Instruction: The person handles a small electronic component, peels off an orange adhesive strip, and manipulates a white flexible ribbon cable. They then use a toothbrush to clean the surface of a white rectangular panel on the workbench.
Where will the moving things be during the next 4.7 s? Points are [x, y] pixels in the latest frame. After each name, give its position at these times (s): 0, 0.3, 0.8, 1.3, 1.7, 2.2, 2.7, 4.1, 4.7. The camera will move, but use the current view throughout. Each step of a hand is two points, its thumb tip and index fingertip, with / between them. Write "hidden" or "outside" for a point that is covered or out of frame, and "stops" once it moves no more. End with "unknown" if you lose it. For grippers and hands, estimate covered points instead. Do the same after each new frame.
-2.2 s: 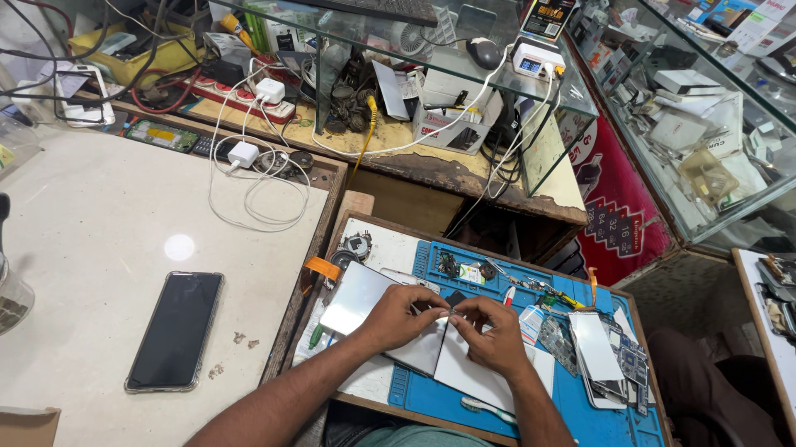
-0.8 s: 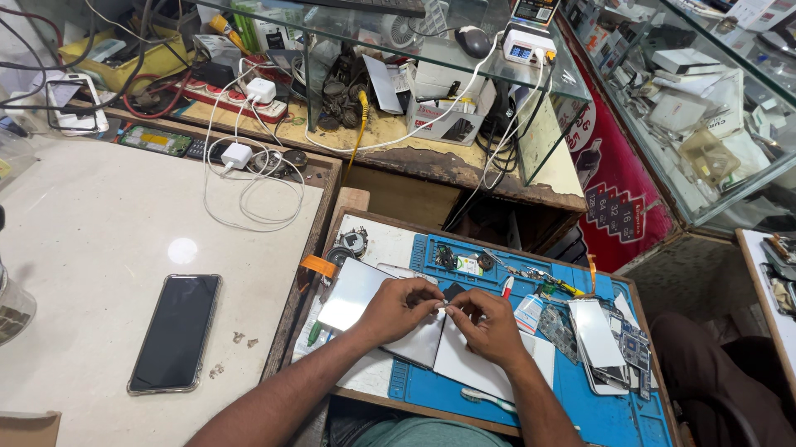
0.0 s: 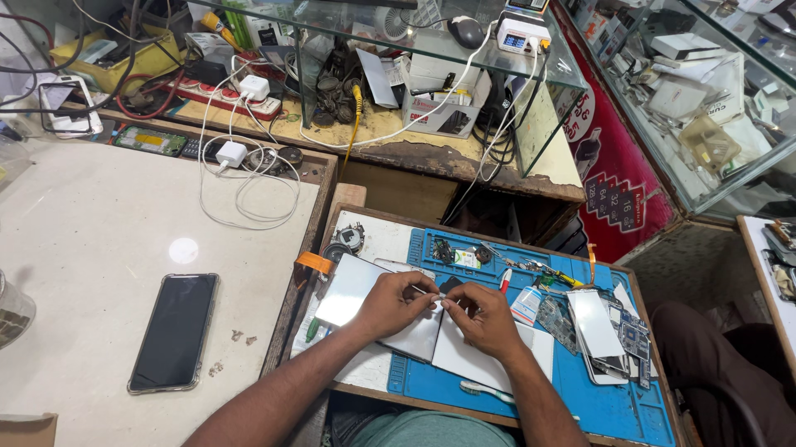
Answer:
tiny electronic component: [439, 297] [439, 297] [440, 296] [440, 297] [437, 300] [418, 303] [441, 299] stops
left hand: [434, 299]/[434, 295] [433, 299]/[434, 294] [433, 300]/[434, 295] [435, 298]/[434, 294] [426, 307]/[426, 302] [401, 294]/[406, 277] [425, 302]/[428, 295] stops

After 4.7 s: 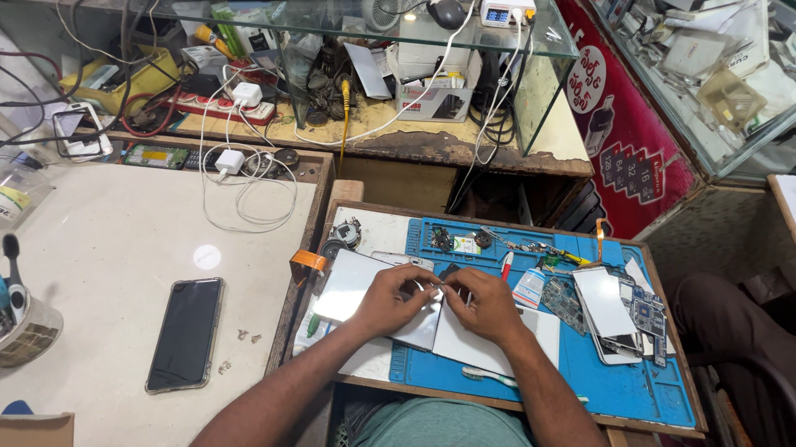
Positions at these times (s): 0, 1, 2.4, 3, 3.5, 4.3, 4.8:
tiny electronic component: [440, 284] [439, 287] [455, 289] [484, 281] [490, 298] [514, 273] [515, 280]
left hand: [434, 294]/[436, 284] [433, 295]/[434, 287] [418, 266]/[404, 236] [311, 11]/outside [308, 16]/outside [519, 272]/[528, 230] [514, 294]/[517, 274]
right hand: [446, 290]/[447, 285] [443, 292]/[447, 292] [461, 290]/[462, 288] [493, 285]/[496, 281] [492, 298]/[500, 296] [511, 283]/[517, 280] [515, 281]/[513, 285]

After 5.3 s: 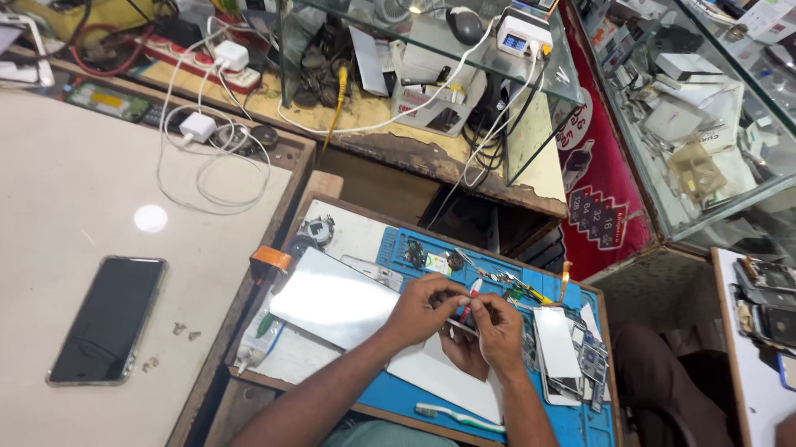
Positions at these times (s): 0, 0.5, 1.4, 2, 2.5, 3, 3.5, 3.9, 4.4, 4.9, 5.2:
tiny electronic component: [471, 298] [470, 301] [459, 305] [462, 307] [461, 307] [466, 306] [467, 301] [466, 304] [468, 306] [467, 304] [488, 294]
right hand: [474, 305]/[468, 306] [481, 301]/[475, 307] [456, 312]/[462, 307] [464, 313]/[467, 308] [464, 314]/[467, 310] [469, 311]/[468, 306] [467, 311]/[466, 301] [465, 310]/[465, 295] [466, 307]/[462, 295] [468, 307]/[465, 303] [490, 297]/[487, 297]

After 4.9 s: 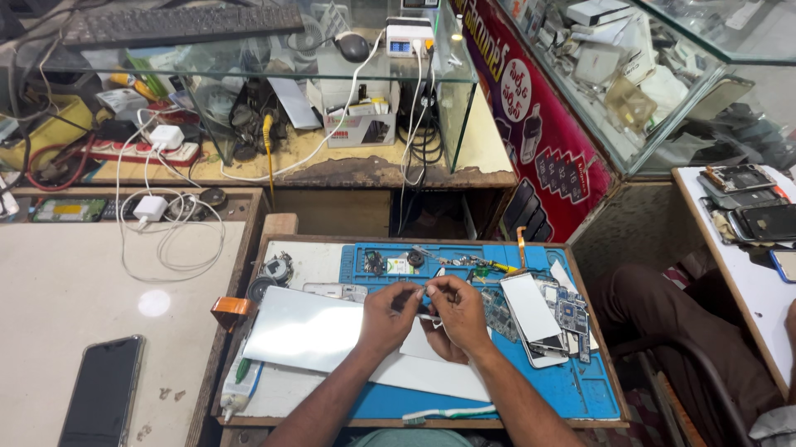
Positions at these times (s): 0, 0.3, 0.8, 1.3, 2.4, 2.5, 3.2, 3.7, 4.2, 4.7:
tiny electronic component: [425, 289] [444, 275] hidden hidden hidden hidden hidden hidden hidden hidden
display panel with orange ribbon cable: [308, 330] [308, 330] [308, 330] [308, 330] [308, 330] [308, 330] [313, 344] [304, 347] [313, 339] [333, 327]
left hand: [421, 296]/[422, 291] [421, 289]/[419, 288] [407, 295]/[399, 268] [371, 394]/[386, 301] [297, 345]/[281, 309] [290, 344]/[275, 314] [257, 339]/[224, 341] [234, 327]/[226, 334] [251, 346]/[251, 296] [319, 370]/[309, 284]
right hand: [428, 292]/[425, 289] [445, 276]/[444, 278] [495, 355]/[496, 340] [496, 413]/[498, 399] [477, 415]/[484, 403] [473, 416]/[481, 403] [464, 412]/[477, 403] [466, 416]/[478, 404] [471, 421]/[482, 409] [478, 422]/[485, 413]

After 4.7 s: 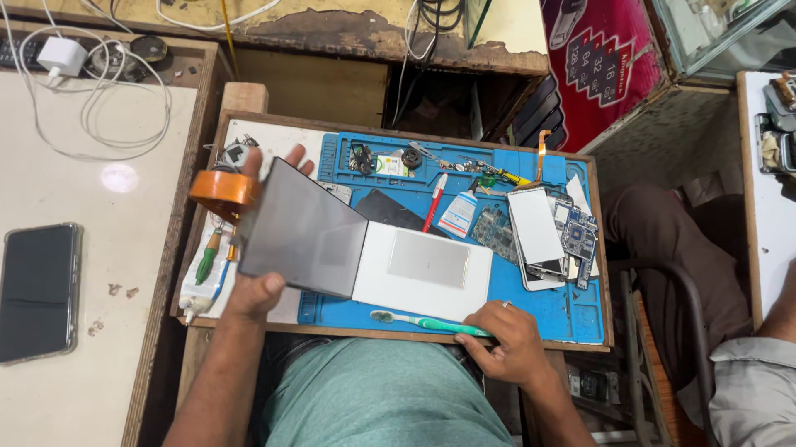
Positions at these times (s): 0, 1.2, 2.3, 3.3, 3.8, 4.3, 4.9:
display panel with orange ribbon cable: [303, 231] [336, 254] [323, 236] hidden [330, 251] [339, 256] [317, 271]
white rectangular backlight panel: [423, 272] [423, 272] [423, 272] [423, 272] [423, 272] [423, 272] [411, 292]
small reflective rectangular sheet: [428, 260] [421, 268] [424, 242] [432, 215] [451, 208] [448, 206] [443, 212]
green and white toothbrush: [432, 323] [475, 209] [470, 199] [468, 213] [480, 199] [477, 216] [477, 216]
left hand: [281, 285]/[271, 175] [362, 304]/[338, 175] [314, 197]/[321, 166] unknown
right hand: [460, 336]/[469, 328] [437, 296]/[454, 243] [440, 275]/[462, 235] [448, 292]/[472, 251] [467, 277]/[487, 237] [463, 249]/[478, 211] [458, 358]/[470, 254]

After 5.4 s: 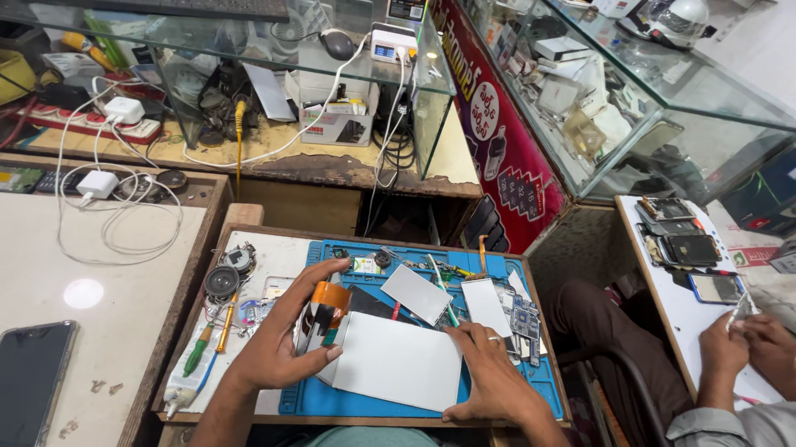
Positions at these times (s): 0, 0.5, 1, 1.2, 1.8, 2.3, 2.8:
display panel with orange ribbon cable: [317, 329] [315, 329] [334, 322] [336, 324] [356, 315] [364, 315] [386, 324]
white rectangular backlight panel: [397, 361] [399, 367] [388, 338] [378, 328] [369, 321] [366, 316] [386, 325]
left hand: [333, 356]/[342, 265] [311, 345]/[318, 260] [343, 353]/[352, 260] [348, 349]/[359, 259] [365, 333]/[359, 295] [367, 318]/[364, 288] [377, 365]/[371, 265]
right hand: [449, 425]/[448, 329] [460, 369]/[448, 311] [430, 399]/[427, 306] [377, 404]/[404, 291] [358, 385]/[382, 279] [344, 381]/[382, 279] [353, 381]/[397, 285]

